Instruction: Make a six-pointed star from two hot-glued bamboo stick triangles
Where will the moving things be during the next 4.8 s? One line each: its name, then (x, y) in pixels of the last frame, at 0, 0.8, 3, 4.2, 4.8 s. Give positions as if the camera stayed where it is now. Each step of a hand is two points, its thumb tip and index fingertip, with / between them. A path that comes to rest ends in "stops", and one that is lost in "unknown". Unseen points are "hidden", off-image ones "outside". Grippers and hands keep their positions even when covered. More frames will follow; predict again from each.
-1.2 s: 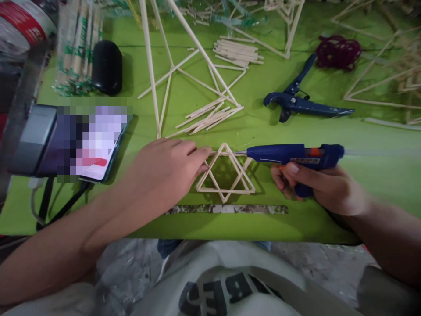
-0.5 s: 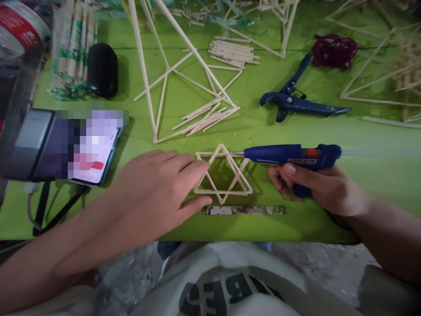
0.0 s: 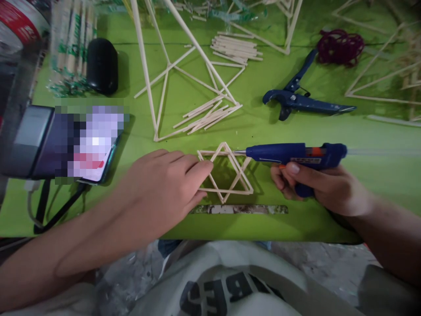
blue hot glue gun: (301, 158) (302, 156) outside (319, 169) (316, 170)
left hand: (196, 185)/(205, 173) (200, 186)/(205, 173) (202, 191)/(214, 163) (199, 192)/(208, 178) (202, 192)/(207, 179)
right hand: (283, 164)/(293, 186) (283, 162)/(275, 181) outside/(342, 140) (316, 173)/(287, 193) (311, 174)/(288, 194)

